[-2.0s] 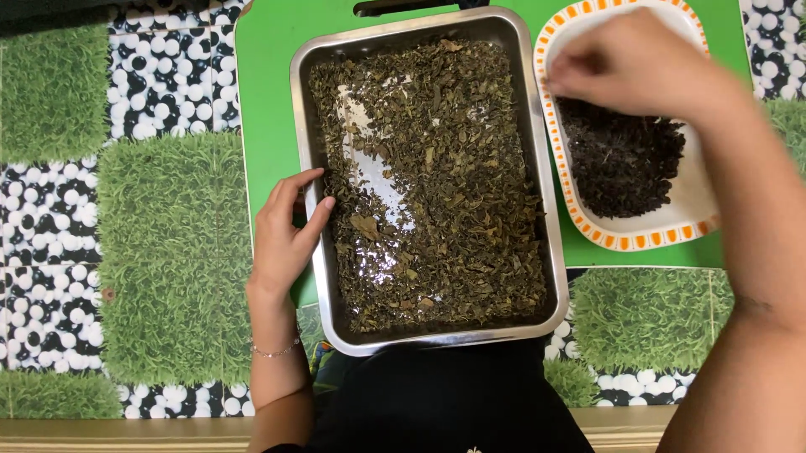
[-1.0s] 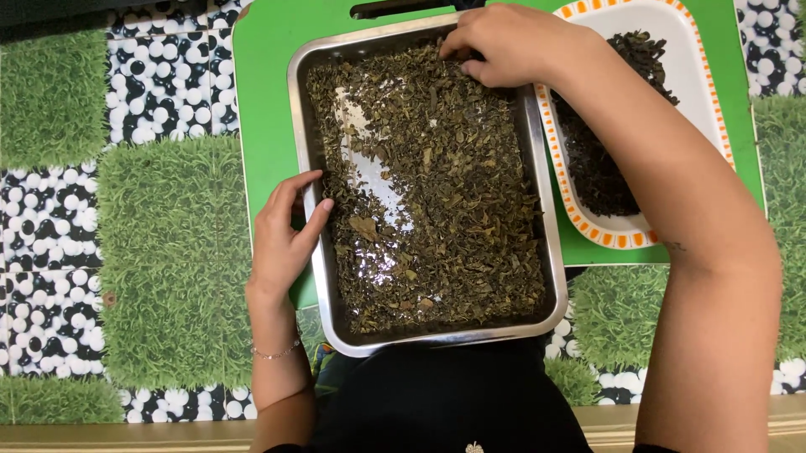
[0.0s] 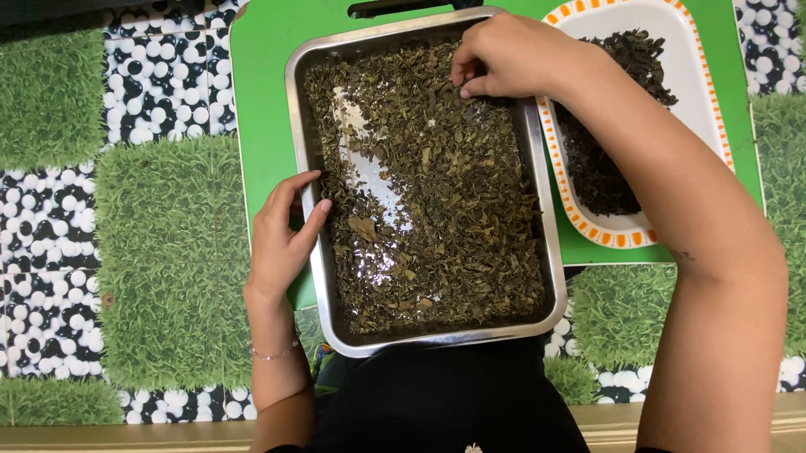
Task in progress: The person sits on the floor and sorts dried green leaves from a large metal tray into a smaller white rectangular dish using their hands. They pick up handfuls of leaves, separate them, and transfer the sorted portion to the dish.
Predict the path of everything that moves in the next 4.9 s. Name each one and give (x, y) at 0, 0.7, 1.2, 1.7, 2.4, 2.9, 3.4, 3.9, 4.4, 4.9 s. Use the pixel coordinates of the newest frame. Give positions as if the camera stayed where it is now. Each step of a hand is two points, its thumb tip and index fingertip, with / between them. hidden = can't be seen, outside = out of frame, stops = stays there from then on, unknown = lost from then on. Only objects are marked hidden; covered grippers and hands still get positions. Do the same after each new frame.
pinch of dried leaves: (458, 88) (559, 89) hidden hidden hidden hidden hidden hidden hidden hidden
right hand: (472, 95)/(464, 80) (574, 98)/(567, 100) (502, 108)/(493, 92) (511, 98)/(500, 90) (524, 144)/(514, 125) (512, 231)/(525, 204) (424, 151)/(414, 143) (445, 176)/(428, 144) (445, 171)/(441, 158) (450, 154)/(450, 148)

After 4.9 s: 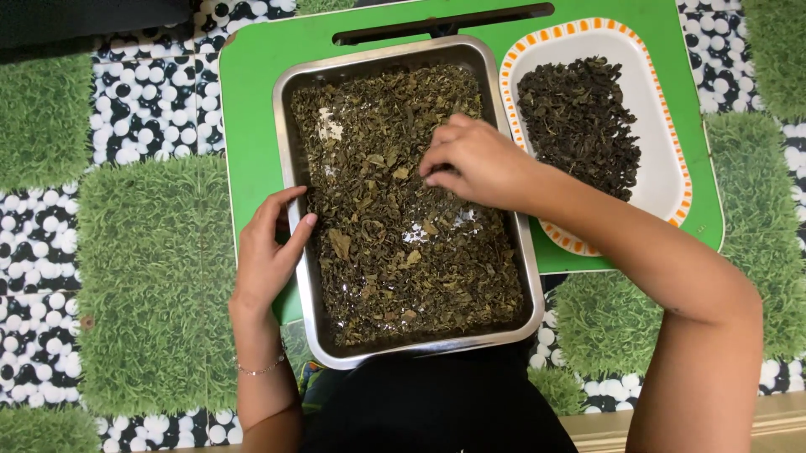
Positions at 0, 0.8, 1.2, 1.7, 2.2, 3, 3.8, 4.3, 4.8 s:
pinch of dried leaves: hidden (408, 200) (416, 197) (606, 159) hidden hidden hidden hidden hidden
pinch of dried leaves: hidden hidden hidden hidden (390, 189) (411, 167) (589, 133) hidden hidden
right hand: (431, 174)/(432, 170) (417, 200)/(417, 196) (423, 199)/(423, 199) (624, 166)/(617, 148) (398, 186)/(395, 182) (419, 169)/(414, 163) (604, 140)/(598, 124) (430, 175)/(431, 164) (440, 175)/(436, 166)

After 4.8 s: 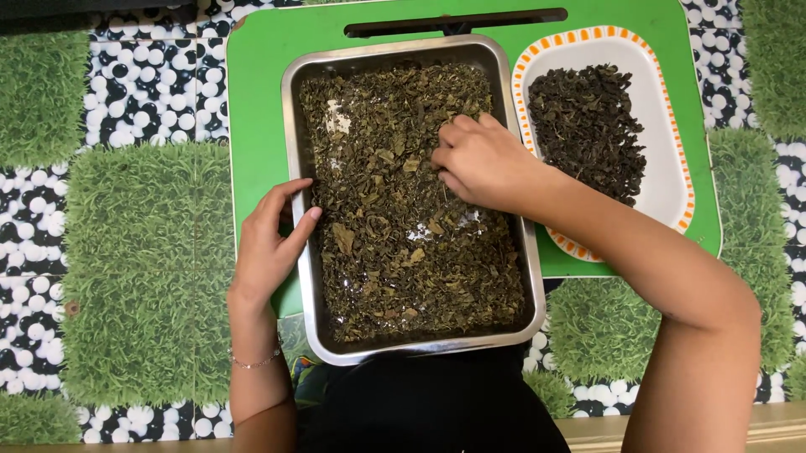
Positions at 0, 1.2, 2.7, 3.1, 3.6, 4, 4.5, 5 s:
pinch of dried leaves: hidden hidden hidden hidden (448, 191) (490, 196) hidden hidden
right hand: (446, 171)/(443, 161) (443, 174)/(442, 168) (545, 162)/(552, 174) (462, 187)/(462, 176) (455, 192)/(453, 183) (501, 205)/(495, 193) (512, 199)/(512, 188) (476, 183)/(470, 175)

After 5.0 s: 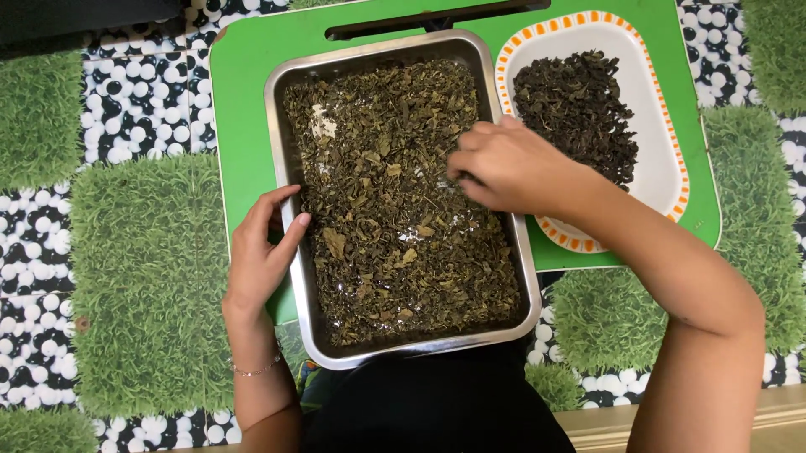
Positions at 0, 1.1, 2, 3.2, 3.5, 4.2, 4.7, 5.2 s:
pinch of dried leaves: hidden (417, 181) (566, 132) hidden hidden hidden hidden hidden
pinch of dried leaves: hidden hidden hidden (413, 196) (426, 185) hidden hidden hidden
right hand: (465, 178)/(460, 170) (429, 180)/(421, 173) (580, 144)/(578, 128) (419, 195)/(420, 188) (433, 183)/(434, 180) (466, 175)/(492, 200) (408, 211)/(404, 204) (416, 211)/(414, 205)

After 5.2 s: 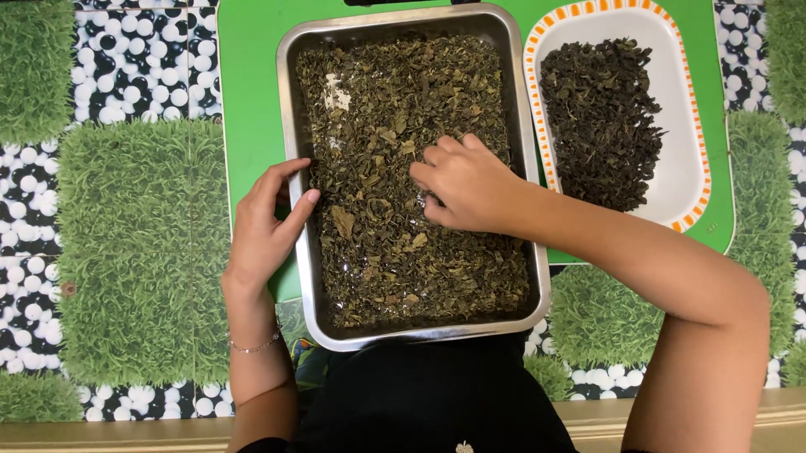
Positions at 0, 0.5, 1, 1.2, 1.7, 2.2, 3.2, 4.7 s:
pinch of dried leaves: (424, 199) (463, 187) (484, 184) (505, 163) hidden hidden hidden hidden
right hand: (431, 190)/(429, 183) (467, 187)/(462, 186) (494, 186)/(491, 186) (519, 172)/(505, 160) (499, 179)/(498, 171) (429, 176)/(432, 165) (597, 156)/(592, 148) (491, 162)/(496, 153)

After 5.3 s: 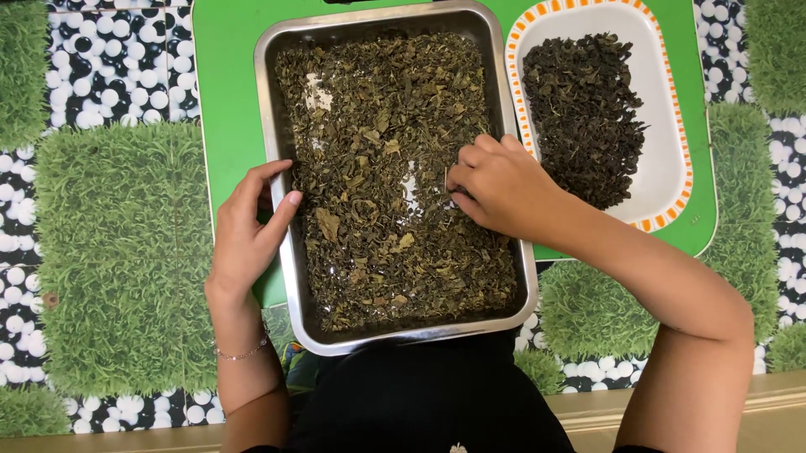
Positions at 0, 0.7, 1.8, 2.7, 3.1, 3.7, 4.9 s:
pinch of dried leaves: (450, 193) (583, 157) hidden hidden hidden hidden hidden
left hand: (297, 198)/(287, 166) (296, 198)/(285, 166) (297, 199)/(287, 167) (366, 159)/(374, 134) (402, 127)/(412, 120) (390, 110)/(405, 107) (400, 110)/(402, 99)
right hand: (459, 194)/(459, 187) (591, 154)/(599, 159) (397, 194)/(395, 195) (530, 149)/(531, 135) (464, 111)/(455, 98) (448, 119)/(445, 104) (468, 123)/(459, 116)

